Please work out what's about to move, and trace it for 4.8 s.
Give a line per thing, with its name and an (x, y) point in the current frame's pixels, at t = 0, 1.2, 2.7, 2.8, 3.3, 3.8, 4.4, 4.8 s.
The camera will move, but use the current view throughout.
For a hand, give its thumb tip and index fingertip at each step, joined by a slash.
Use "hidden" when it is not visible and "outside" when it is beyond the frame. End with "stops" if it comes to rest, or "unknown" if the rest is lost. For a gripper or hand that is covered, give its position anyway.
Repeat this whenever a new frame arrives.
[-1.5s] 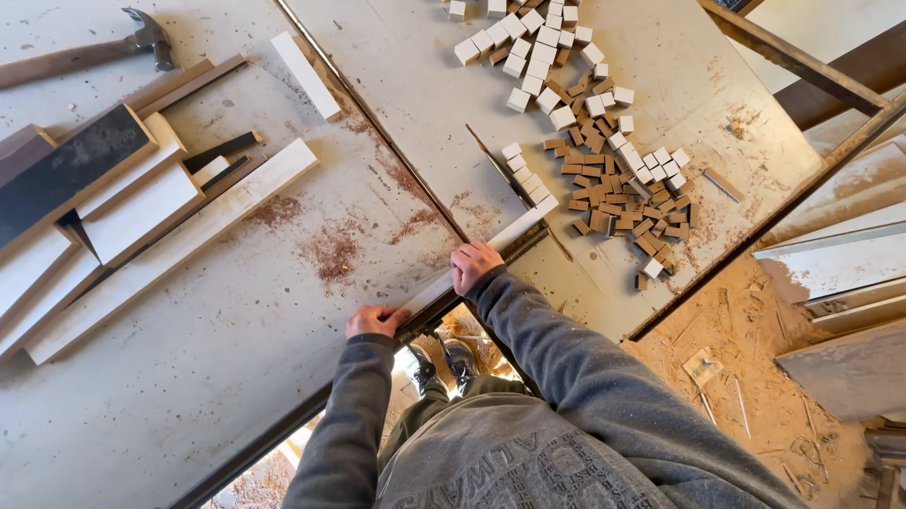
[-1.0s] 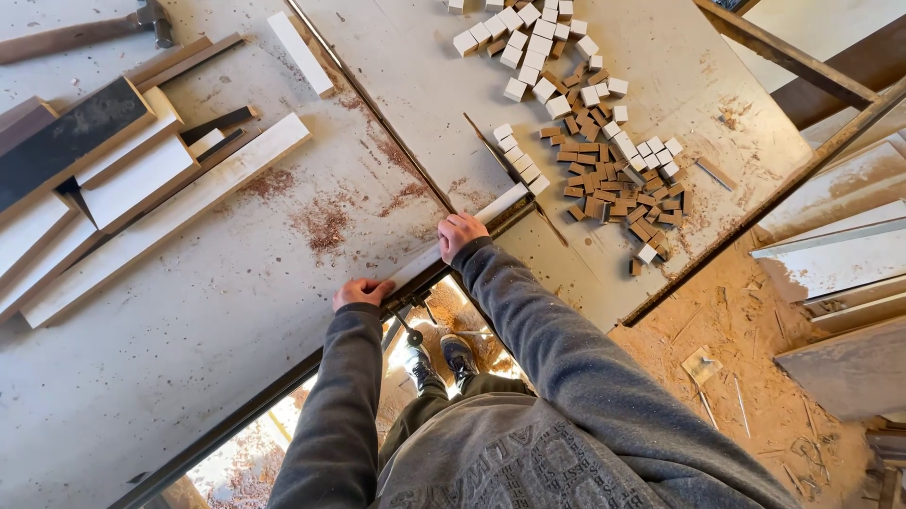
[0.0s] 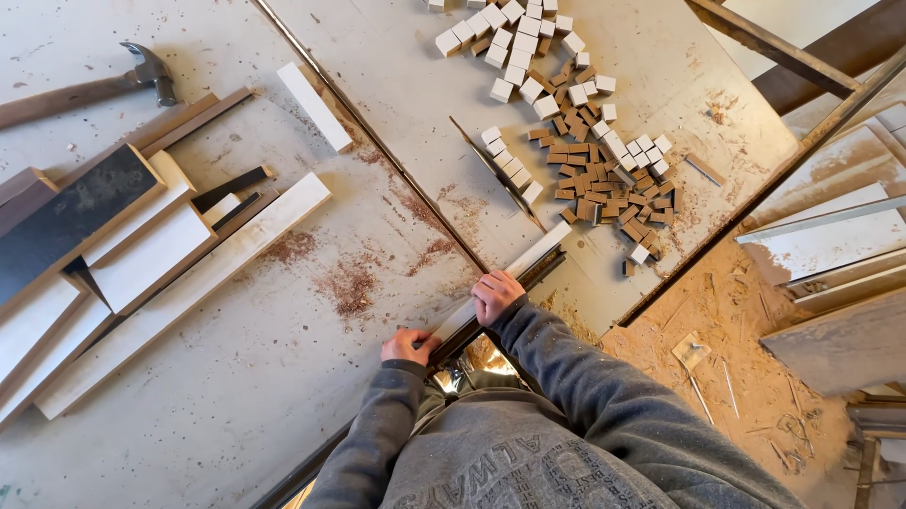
narrow white wood strip: (493, 286) (435, 235) (492, 263) (488, 255) (450, 237) (443, 238) (484, 267) (491, 264)
grey sliding saw table with fence: (222, 320) (172, 272) (216, 305) (211, 303) (179, 281) (166, 284) (206, 306) (203, 313)
left hand: (438, 338)/(428, 334) (384, 281)/(375, 277) (446, 308)/(434, 307) (441, 302)/(430, 301) (411, 276)/(400, 276) (401, 277)/(389, 278) (441, 308)/(431, 308) (447, 305)/(437, 306)
right hand: (482, 294)/(481, 296) (422, 234)/(422, 238) (472, 277)/(470, 279) (465, 272)/(463, 274) (434, 245)/(433, 248) (428, 245)/(428, 248) (465, 286)/(463, 281) (466, 290)/(461, 283)

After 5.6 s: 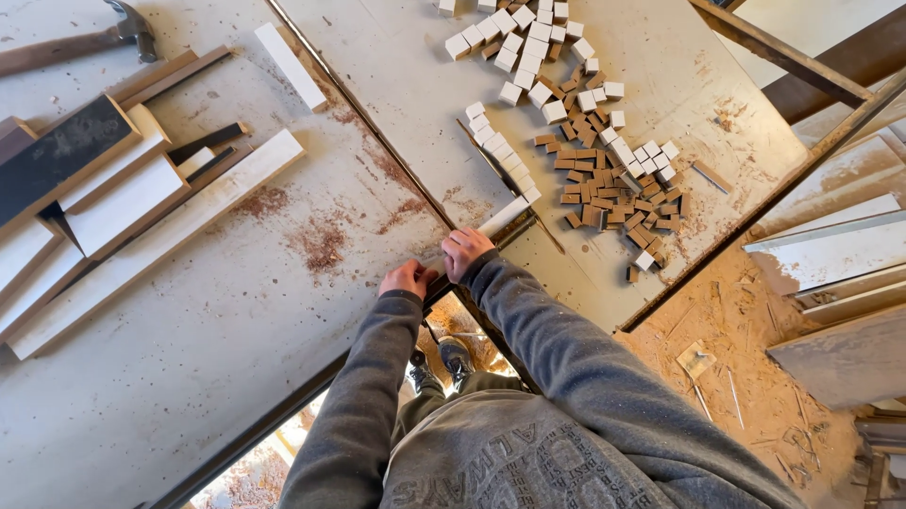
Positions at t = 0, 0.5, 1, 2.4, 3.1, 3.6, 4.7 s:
narrow white wood strip: (476, 239) (473, 233) (501, 268) (486, 241) (475, 223) (503, 254) (484, 228)
grey sliding saw table with fence: (195, 267) (188, 263) (217, 287) (195, 275) (185, 261) (212, 280) (192, 269)
left hand: (434, 271)/(422, 272) (428, 265)/(417, 267) (455, 301)/(446, 301) (447, 272)/(436, 272) (435, 252)/(427, 254) (461, 286)/(454, 284) (443, 255)/(444, 253)
right hand: (452, 253)/(451, 251) (447, 247)/(449, 245) (480, 284)/(478, 279) (461, 263)/(460, 259) (446, 240)/(449, 239) (474, 276)/(474, 271) (450, 252)/(451, 248)

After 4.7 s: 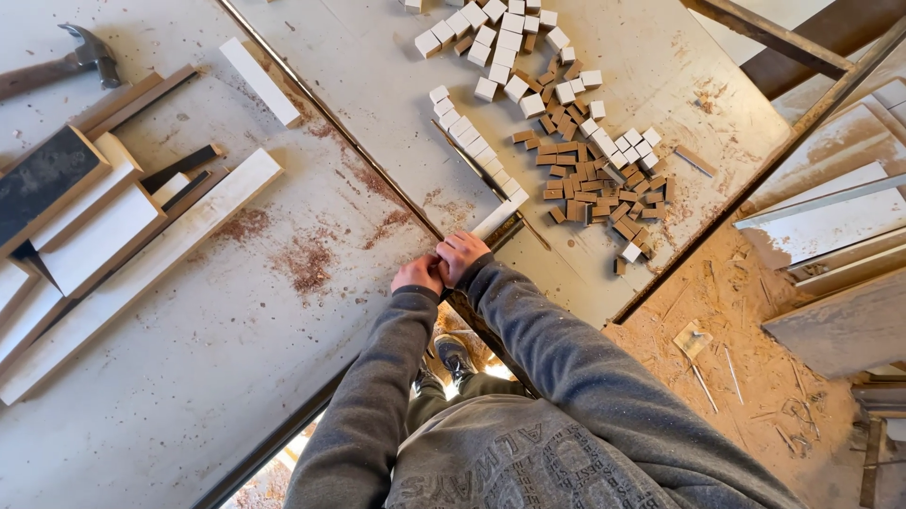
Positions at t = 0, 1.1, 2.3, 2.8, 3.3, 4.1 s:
narrow white wood strip: (478, 233) (493, 250) (501, 248) (488, 230) (478, 224) (468, 228)
left hand: (438, 263)/(439, 260) (458, 279)/(458, 270) (462, 277)/(465, 273) (446, 260)/(450, 257) (446, 248)/(448, 246) (451, 246)/(439, 252)
right hand: (444, 261)/(446, 256) (463, 273)/(463, 270) (464, 273)/(462, 266) (450, 255)/(449, 250) (448, 243)/(446, 237) (480, 307)/(474, 300)

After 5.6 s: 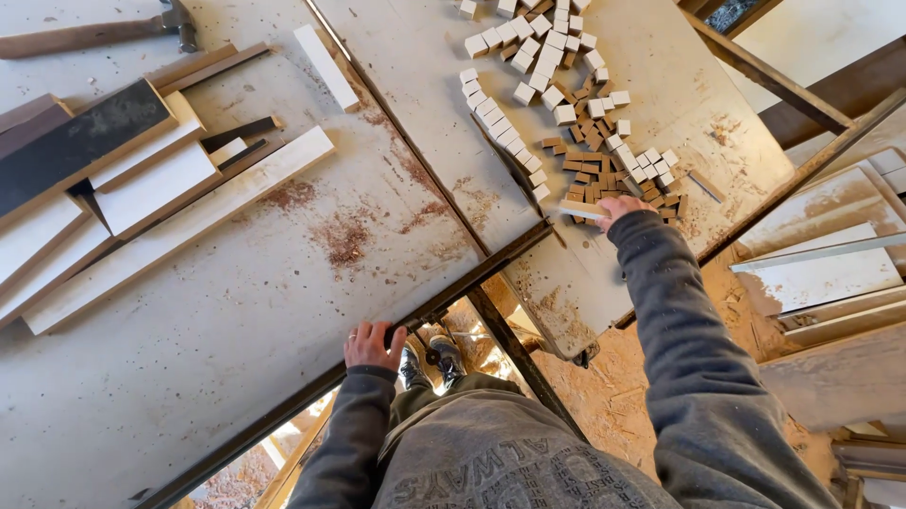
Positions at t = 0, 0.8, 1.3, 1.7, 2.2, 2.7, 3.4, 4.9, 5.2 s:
narrow white wood strip: (586, 211) (561, 135) (512, 100) (494, 86) (493, 59) (472, 22) (376, 209) (334, 90) (334, 90)
long wide pale wood strip: (181, 229) (181, 229) (181, 229) (181, 229) (181, 229) (181, 229) (181, 229) (300, 244) (351, 329)
row of small white wood blocks: (501, 130) (467, 70) (457, 50) (452, 43) (451, 35) (478, 54) stops
left hand: (401, 330)/(388, 327) (412, 343)/(398, 336) (417, 344)/(403, 338) (421, 346)/(404, 336) (422, 343)/(405, 334) (431, 351)/(411, 340) (327, 360)/(315, 356) (259, 333)/(238, 305) (310, 369)/(306, 334)
right hand: (596, 216)/(602, 201) (572, 151)/(573, 138) (521, 102)/(519, 85) (505, 85)/(502, 74) (495, 60)/(498, 52) (482, 33)/(485, 29) (387, 220)/(380, 220) (391, 342)/(391, 318) (419, 323)/(415, 305)

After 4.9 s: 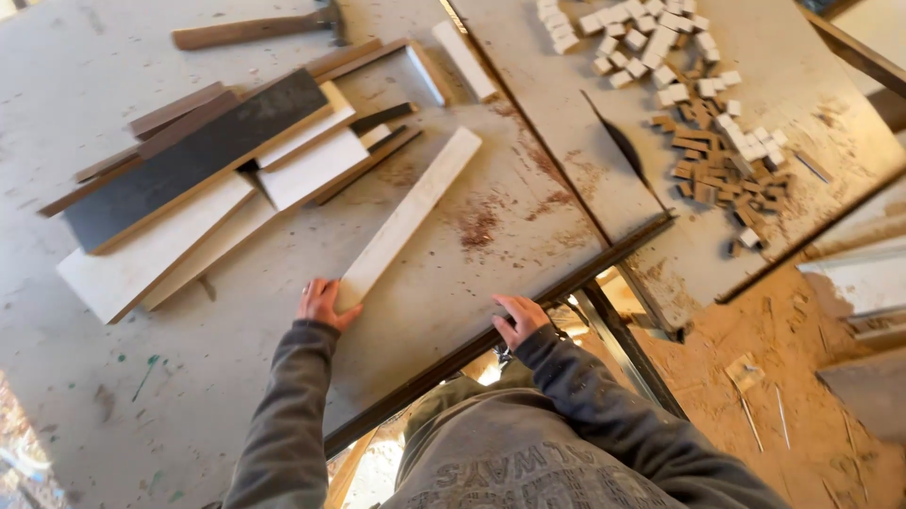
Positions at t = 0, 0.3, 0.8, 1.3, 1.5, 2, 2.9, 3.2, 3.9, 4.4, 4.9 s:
long wide pale wood strip: (406, 221) (466, 304) (556, 263) (566, 257) (570, 257) (578, 266) (571, 259) (565, 253) (557, 260) (574, 287) (591, 277)
grey sliding saw table with fence: (311, 233) (311, 233) (311, 233) (311, 233) (311, 233) (311, 233) (344, 243) (341, 236) (351, 243) (368, 260) (372, 257)
left hand: (359, 308)/(339, 280) (409, 345)/(404, 311) (494, 310)/(490, 275) (519, 280)/(519, 262) (533, 275)/(531, 258) (538, 311)/(509, 283) (524, 322)/(494, 282) (520, 314)/(491, 275) (523, 318)/(486, 279) (448, 360)/(422, 348) (502, 353)/(465, 331)
right hand: (497, 319)/(497, 296) (532, 300)/(529, 282) (562, 260)/(568, 237) (567, 253)/(570, 231) (575, 249)/(579, 231) (586, 255)/(584, 241) (587, 244)/(579, 234) (581, 236)/(573, 226) (574, 239)/(570, 231) (603, 267)/(594, 256) (604, 266)/(594, 253)

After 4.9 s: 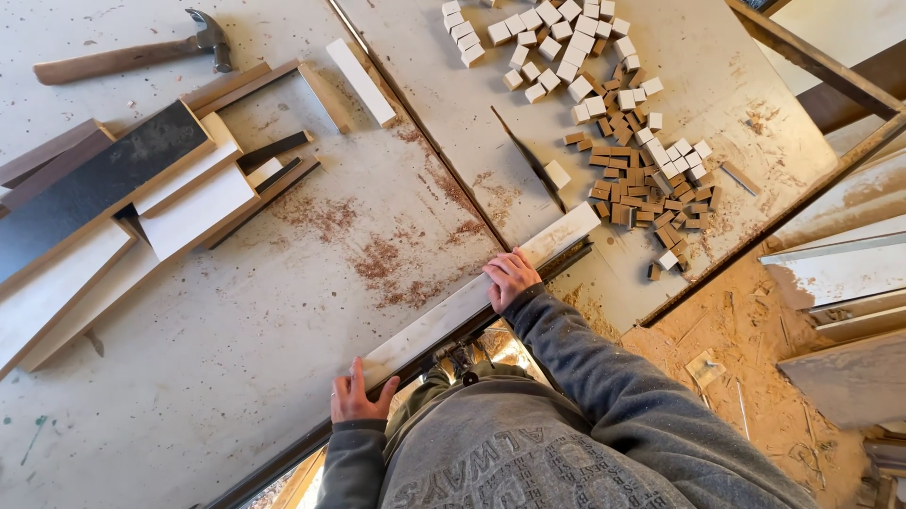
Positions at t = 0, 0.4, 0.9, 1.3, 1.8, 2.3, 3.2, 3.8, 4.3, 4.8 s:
long wide pale wood strip: (477, 296) (472, 291) (463, 273) (445, 253) (453, 263) (488, 292) (476, 277) (449, 250) (463, 272) (486, 297)
grey sliding saw table with fence: (241, 288) (233, 283) (229, 271) (217, 252) (226, 256) (245, 292) (237, 282) (219, 258) (229, 272) (237, 297)
left hand: (396, 380)/(356, 359) (404, 380)/(350, 355) (396, 365)/(343, 339) (383, 341)/(330, 314) (389, 348)/(340, 321) (418, 385)/(373, 354) (408, 372)/(362, 340) (388, 339)/(342, 308) (399, 356)/(354, 327) (409, 392)/(379, 354)
right hand: (497, 281)/(486, 268) (489, 276)/(480, 263) (479, 255)/(471, 246) (462, 228)/(456, 223) (471, 240)/(467, 231) (502, 281)/(492, 268) (489, 262)/(481, 255) (461, 228)/(456, 222) (480, 250)/(475, 244) (498, 287)/(489, 274)

